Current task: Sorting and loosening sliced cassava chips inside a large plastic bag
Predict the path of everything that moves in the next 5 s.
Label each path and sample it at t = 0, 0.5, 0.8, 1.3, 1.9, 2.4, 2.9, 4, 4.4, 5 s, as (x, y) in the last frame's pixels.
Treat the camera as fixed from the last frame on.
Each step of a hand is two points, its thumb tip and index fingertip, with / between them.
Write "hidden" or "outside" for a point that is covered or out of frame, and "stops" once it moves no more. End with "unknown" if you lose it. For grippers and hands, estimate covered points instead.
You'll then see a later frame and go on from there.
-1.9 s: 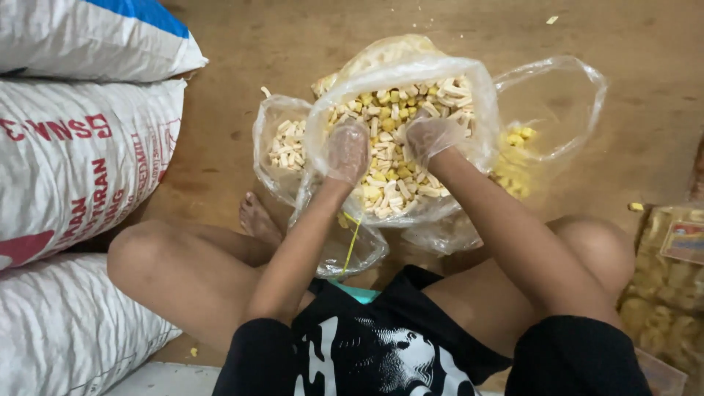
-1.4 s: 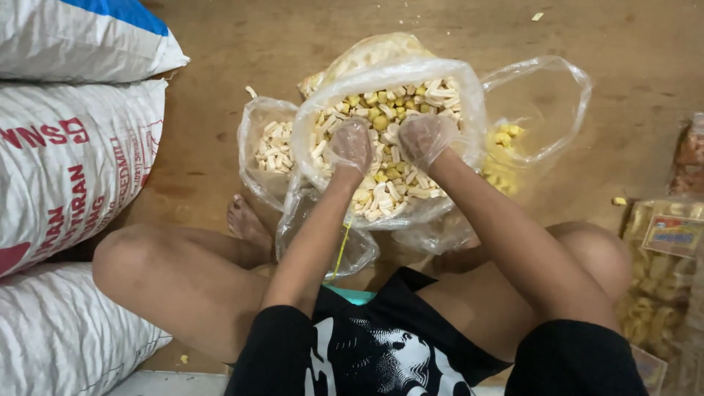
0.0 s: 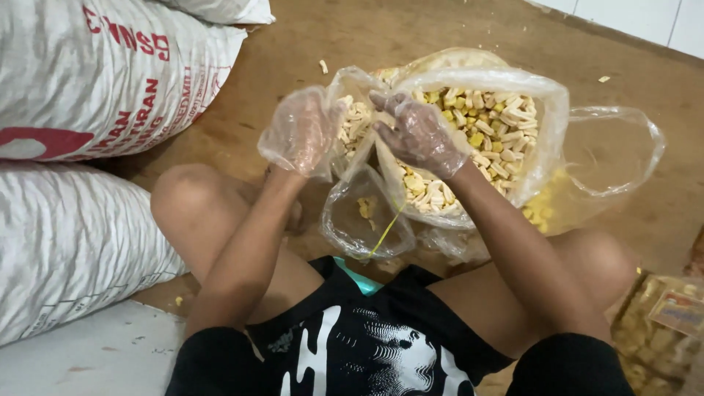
handful of pale cassava sticks: hidden hidden hidden hidden hidden hidden (431, 149) (374, 112) (338, 87) hidden
left hand: (343, 102)/(320, 107) (393, 116)/(386, 117) (446, 136)/(442, 130) (447, 159)/(448, 153) (456, 159)/(455, 161) (444, 166)/(441, 162) (437, 156)/(434, 147) (371, 120)/(375, 118) (374, 102)/(362, 103) (420, 161)/(421, 158)
right hand: (382, 122)/(371, 100) (452, 119)/(462, 123) (490, 136)/(496, 141) (504, 151)/(506, 155) (481, 164)/(485, 164) (455, 165)/(464, 168) (458, 140)/(467, 143) (408, 118)/(397, 110) (401, 104)/(397, 96) (454, 162)/(454, 168)

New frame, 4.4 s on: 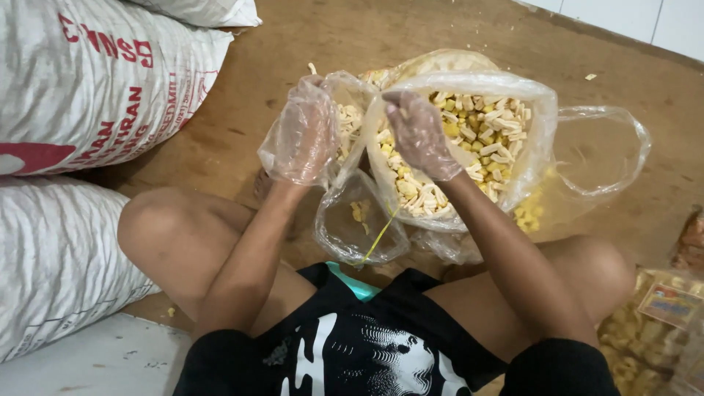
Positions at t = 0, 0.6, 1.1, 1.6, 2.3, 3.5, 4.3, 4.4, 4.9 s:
left hand: (359, 105)/(347, 106) (407, 162)/(407, 159) (408, 165)/(405, 170) (406, 166)/(403, 172) (429, 144)/(432, 139) (393, 145)/(384, 142) (415, 166)/(415, 162) (420, 165)/(422, 160) (418, 169)/(420, 167)
right hand: (387, 107)/(382, 98) (440, 162)/(440, 168) (432, 165)/(443, 171) (450, 168)/(460, 164) (447, 151)/(447, 146) (419, 126)/(419, 115) (468, 166)/(463, 166) (464, 171)/(459, 158) (445, 177)/(442, 167)

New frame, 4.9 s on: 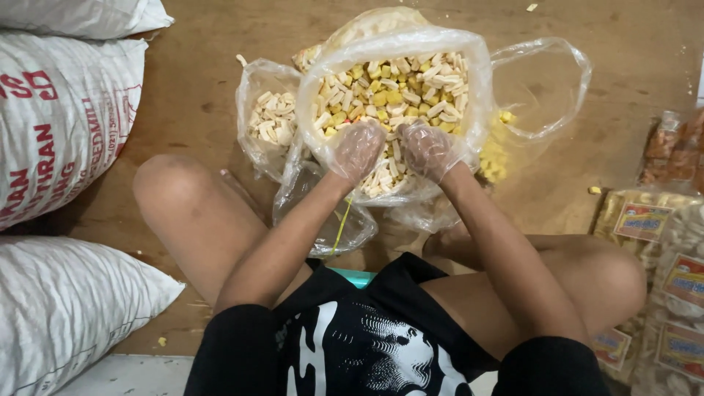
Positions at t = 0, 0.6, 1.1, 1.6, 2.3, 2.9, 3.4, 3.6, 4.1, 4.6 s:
left hand: (374, 142)/(375, 140) (372, 148)/(370, 147) (356, 113)/(360, 100) (258, 104)/(254, 91) (284, 117)/(277, 106) (373, 154)/(370, 152) (367, 151)/(366, 154) (366, 149)/(367, 151) (379, 150)/(387, 140) (368, 125)/(365, 115)
right hand: (406, 143)/(401, 133) (392, 138)/(396, 134) (370, 100)/(365, 90) (280, 102)/(263, 90) (321, 77)/(313, 61) (411, 143)/(413, 139) (413, 156)/(422, 151) (408, 155)/(417, 151) (401, 150)/(407, 149) (407, 130)/(409, 125)

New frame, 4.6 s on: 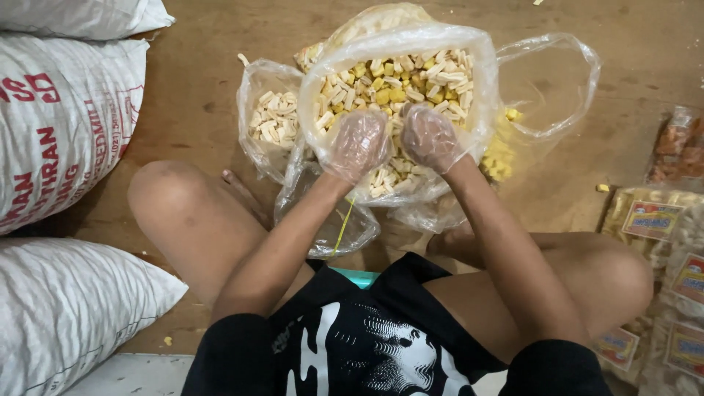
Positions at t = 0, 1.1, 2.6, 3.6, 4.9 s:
handful of yellow cassava pieces: (376, 114) (567, 80) hidden hidden hidden
left hand: (366, 122)/(362, 113) (555, 87)/(573, 67) (393, 145)/(388, 134) (384, 120)/(389, 106) (229, 102)/(217, 79)
right hand: (406, 127)/(408, 122) (621, 74)/(627, 63) (409, 102)/(406, 102) (400, 91)/(404, 98) (295, 53)/(279, 35)

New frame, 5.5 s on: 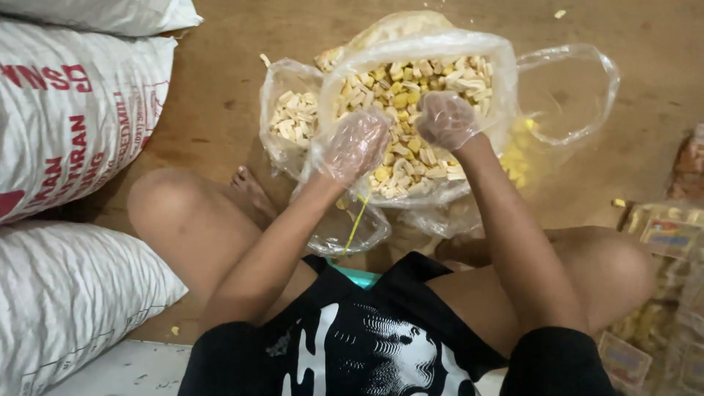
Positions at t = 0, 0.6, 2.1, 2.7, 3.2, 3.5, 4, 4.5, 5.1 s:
left hand: (387, 136)/(376, 124) (390, 129)/(396, 118) (337, 95)/(341, 84) (277, 116)/(283, 110) (322, 116)/(328, 117) (359, 114)/(358, 116) (390, 146)/(388, 150) (394, 147)/(391, 149) (469, 101)/(467, 90)
right hand: (424, 118)/(425, 118) (422, 137)/(423, 142) (366, 89)/(363, 79) (321, 82)/(300, 69) (347, 85)/(348, 82) (399, 95)/(404, 101) (415, 142)/(423, 146) (405, 149)/(416, 152) (534, 98)/(529, 80)

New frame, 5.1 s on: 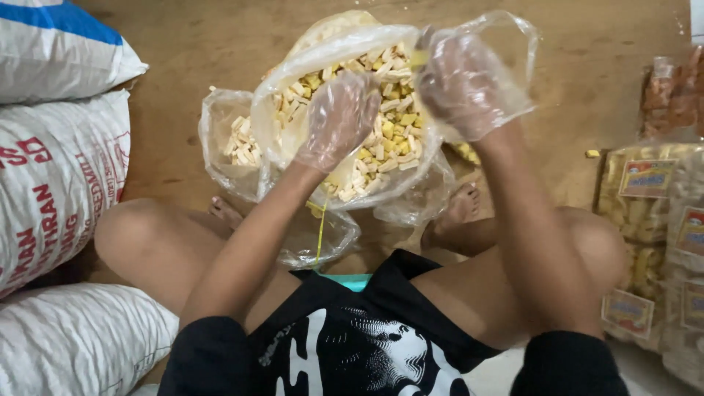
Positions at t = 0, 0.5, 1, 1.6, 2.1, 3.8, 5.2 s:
handful of yellow cassava pieces: (419, 59) (532, 34) hidden hidden hidden hidden hidden
left hand: (376, 93)/(376, 83) (479, 59)/(481, 42) (454, 71)/(453, 49) (352, 144)/(349, 145) (354, 145)/(359, 145) (259, 95)/(257, 83) (397, 79)/(390, 80)
right hand: (434, 76)/(426, 60) (545, 38)/(553, 12) (518, 60)/(529, 41) (382, 117)/(390, 119) (367, 130)/(372, 127) (278, 83)/(274, 74) (438, 93)/(438, 77)

